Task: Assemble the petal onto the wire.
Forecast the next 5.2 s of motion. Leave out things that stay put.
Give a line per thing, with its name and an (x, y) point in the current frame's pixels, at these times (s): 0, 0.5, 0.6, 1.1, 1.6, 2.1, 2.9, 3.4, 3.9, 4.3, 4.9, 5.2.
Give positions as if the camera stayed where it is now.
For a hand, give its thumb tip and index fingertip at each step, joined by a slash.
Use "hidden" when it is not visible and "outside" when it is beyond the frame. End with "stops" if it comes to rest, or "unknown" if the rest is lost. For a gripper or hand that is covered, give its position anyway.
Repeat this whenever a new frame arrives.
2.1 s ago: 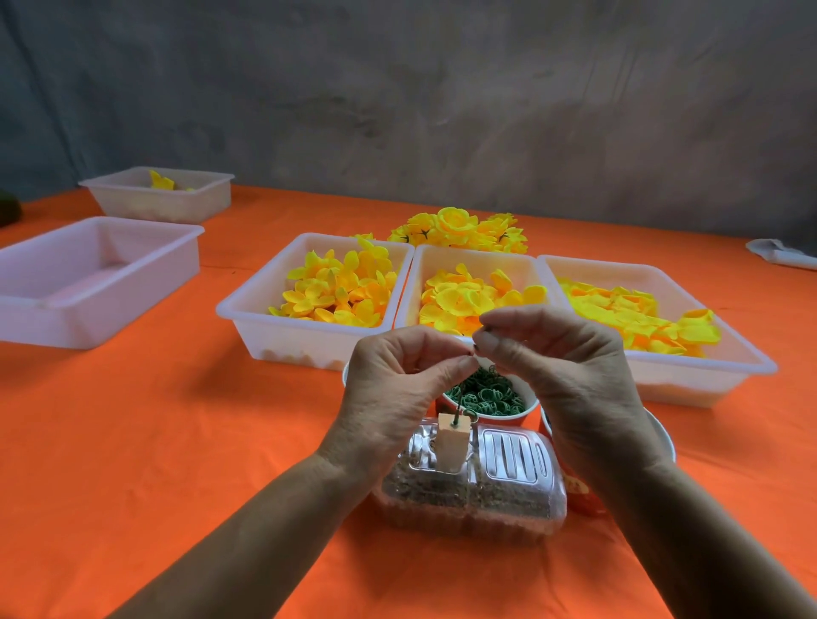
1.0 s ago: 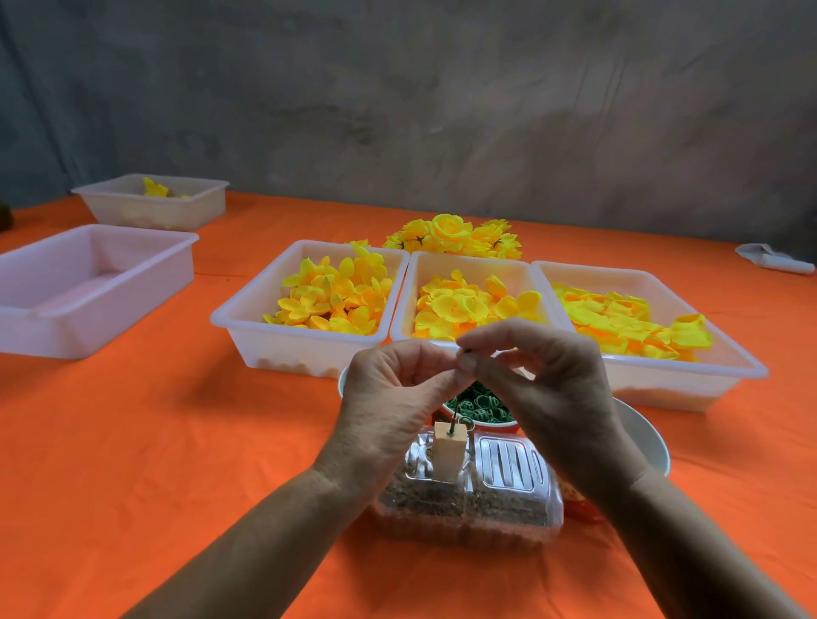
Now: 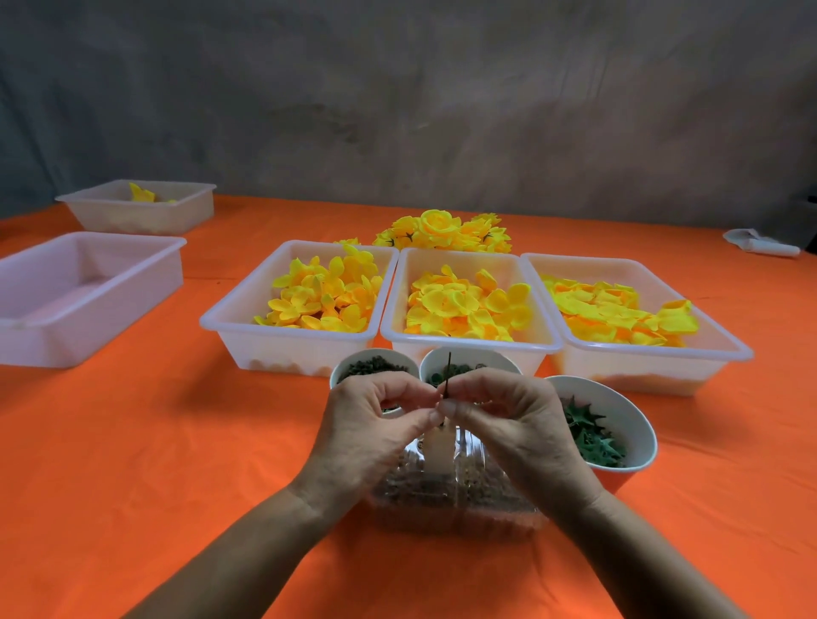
small green plastic tube: (444, 397) (442, 410) (442, 410) (437, 415) (437, 409) (442, 407) (446, 416) stops
small yellow four-lobed petal: hidden hidden hidden hidden hidden (349, 293) (390, 295) (406, 336) (422, 345) (435, 294) (454, 335) (446, 345)
left hand: (445, 411)/(447, 404) (437, 406)/(444, 405) (438, 406)/(444, 405) (333, 310)/(338, 311) (365, 317)/(356, 334) (343, 303)/(350, 295) (386, 298)/(374, 271) (400, 339)/(394, 309) (419, 348)/(409, 298) (445, 293)/(432, 242) (448, 323)/(444, 298) (440, 335)/(437, 314)
right hand: (434, 408)/(434, 400) (436, 407)/(440, 408) (437, 406)/(440, 408) (436, 416)/(437, 417) (440, 416)/(440, 415) (446, 418)/(441, 412) (444, 416)/(445, 418) (422, 497)/(437, 408) (462, 422)/(463, 373) (442, 276)/(445, 255) (468, 327)/(451, 308) (446, 339)/(441, 323)

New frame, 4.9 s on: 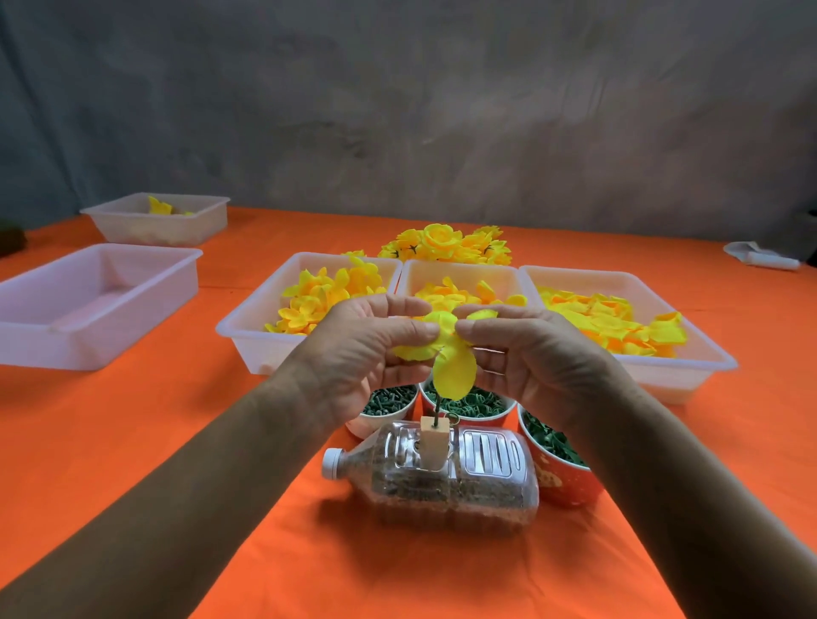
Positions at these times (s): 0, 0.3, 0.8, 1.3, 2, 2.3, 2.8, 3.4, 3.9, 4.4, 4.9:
small yellow four-lobed petal: (446, 342) (439, 351) (439, 372) (422, 341) (443, 360) (442, 358) (440, 361) (439, 358) (441, 359) (441, 363) (441, 368)
left hand: (441, 331)/(438, 309) (433, 343)/(432, 323) (445, 366)/(439, 341) (415, 337)/(417, 320) (439, 356)/(436, 328) (439, 361)/(431, 327) (438, 356)/(426, 333) (437, 357)/(438, 346) (437, 360)/(442, 349) stops
right hand: (456, 335)/(444, 318) (439, 345)/(435, 331) (438, 365)/(433, 351) (461, 357)/(451, 345) (434, 378)/(427, 382) (463, 339)/(437, 345) (438, 356)/(433, 354) (436, 354)/(440, 357) (435, 357)/(436, 358) stops

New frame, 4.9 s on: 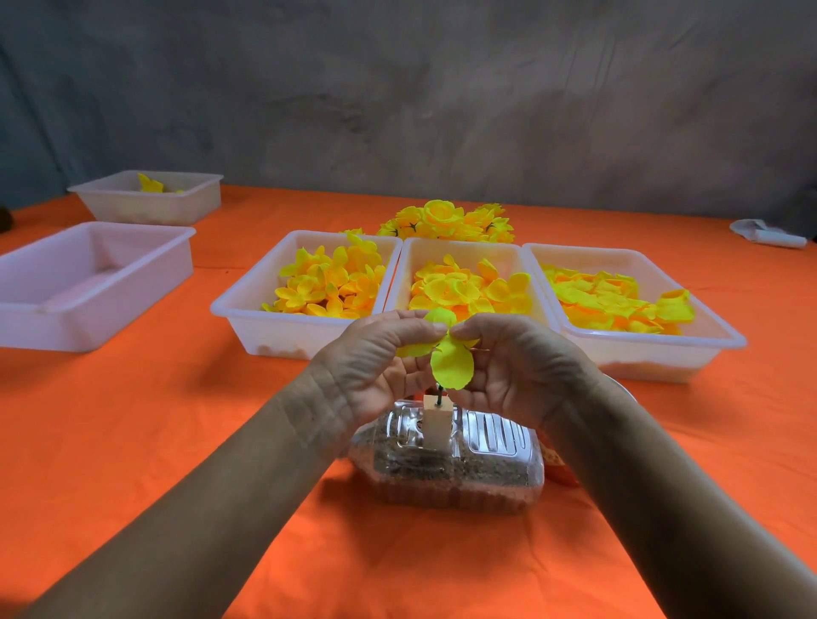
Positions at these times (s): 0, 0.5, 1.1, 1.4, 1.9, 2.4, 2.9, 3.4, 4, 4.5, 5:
small yellow four-lobed petal: (446, 346) (441, 366) (441, 381) (441, 384) (440, 394) (439, 398) (440, 401) stops
large yellow four-lobed petal: hidden hidden hidden hidden hidden hidden hidden (508, 287) (508, 287) (484, 277) (494, 286)
left hand: (447, 336)/(449, 327) (443, 354)/(447, 341) (442, 374)/(438, 352) (441, 377)/(438, 357) (437, 391)/(430, 372) (434, 391)/(423, 365) (445, 388)/(449, 376) (459, 391)/(449, 380) (448, 390)/(441, 384) stops
right hand: (443, 337)/(433, 335) (442, 354)/(438, 353) (440, 379)/(442, 371) (442, 380)/(440, 371) (441, 390)/(444, 376) (438, 393)/(448, 370) (441, 391)/(449, 369) (476, 320)/(473, 317) (444, 304)/(444, 300) (486, 273)/(490, 261) (491, 274)/(501, 274)

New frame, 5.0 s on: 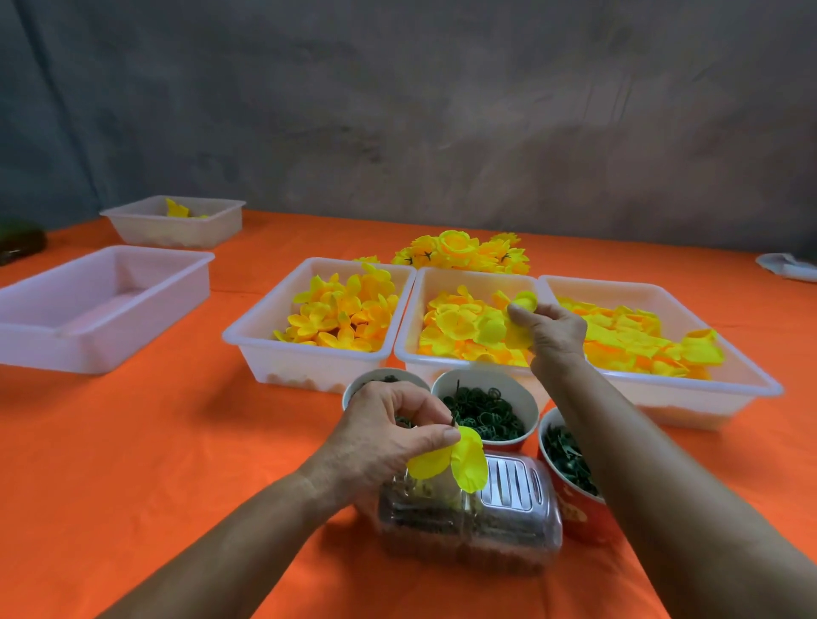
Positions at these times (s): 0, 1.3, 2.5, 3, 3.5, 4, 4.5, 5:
large yellow four-lobed petal: (508, 323) (477, 331) (513, 330) stops
left hand: (457, 435)/(454, 432) (467, 321)/(466, 316) (439, 370)/(440, 362) (466, 445)/(455, 431) (469, 443)/(463, 429) (461, 438)/(457, 427) stops
right hand: (505, 309)/(515, 310) (484, 319)/(467, 300) (498, 328)/(511, 335) (477, 358)/(473, 354) (487, 409)/(481, 406) (490, 394)/(483, 393) (480, 392)/(476, 384) (493, 396)/(476, 386)

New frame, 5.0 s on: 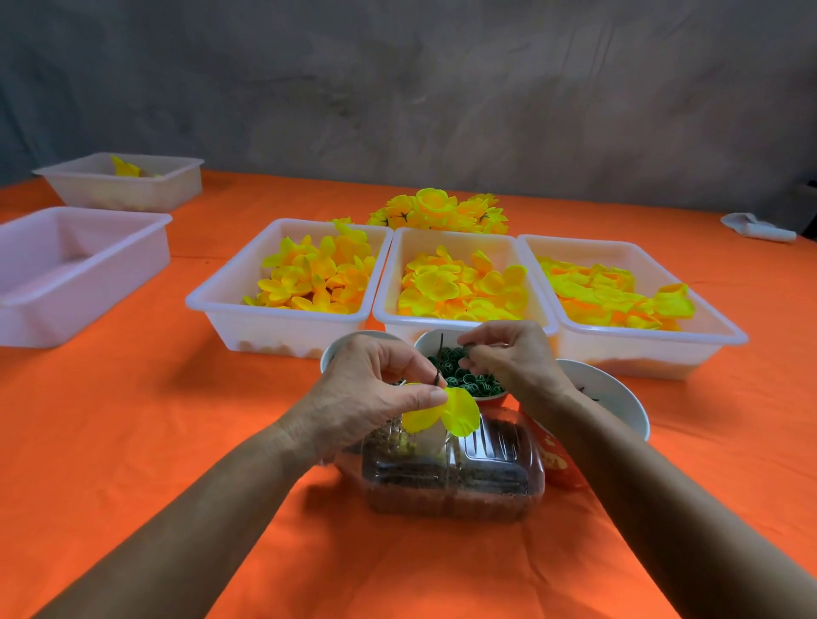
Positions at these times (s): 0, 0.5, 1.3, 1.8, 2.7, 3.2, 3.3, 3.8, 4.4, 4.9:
green plastic ring spacer: (463, 351) (464, 333) (455, 321) (437, 337) (438, 343) (436, 357) (437, 364) (438, 374) (436, 390) (438, 384)
left hand: (447, 391)/(441, 382) (451, 394)/(443, 385) (448, 357)/(449, 344) (449, 355)/(453, 351) (446, 359)/(440, 354) (427, 366)/(432, 361) (425, 368)/(432, 361) (440, 373)/(437, 369) (434, 395)/(433, 387) (446, 390)/(439, 382)
right hand: (476, 354)/(459, 345) (467, 329)/(457, 321) (462, 339)/(457, 316) (439, 352)/(440, 307) (427, 354)/(441, 302) (428, 367)/(438, 322) (425, 373)/(439, 331) (429, 387)/(431, 370) (430, 391)/(429, 387) (434, 392)/(433, 393)

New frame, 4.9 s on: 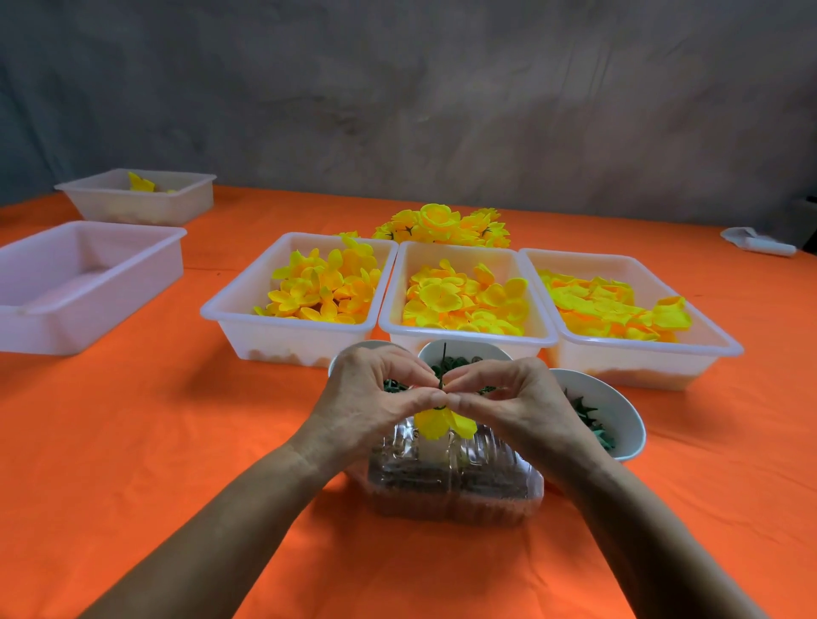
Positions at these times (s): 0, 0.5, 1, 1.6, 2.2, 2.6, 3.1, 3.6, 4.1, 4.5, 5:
large yellow four-lobed petal: (439, 297) (439, 297) (439, 297) (459, 281) (464, 291) (476, 297) (455, 319) (449, 315) (461, 328) (451, 339) (447, 347)
left hand: (449, 396)/(442, 388) (445, 397)/(438, 398) (446, 395)/(437, 396) (448, 394)/(437, 392) (449, 397)/(439, 397) (426, 377)/(430, 367) (456, 319)/(445, 322) (443, 319)/(443, 307) (455, 326)/(453, 320) (444, 338)/(440, 335) (443, 344)/(436, 346)
right hand: (438, 397)/(436, 398) (479, 316)/(480, 313) (453, 301)/(451, 299) (478, 292)/(487, 277) (474, 297)/(491, 299) (473, 320)/(479, 301) (478, 348)/(461, 332) (475, 308)/(470, 294) (463, 347)/(450, 317) (445, 339)/(442, 327) (441, 347)/(436, 336)

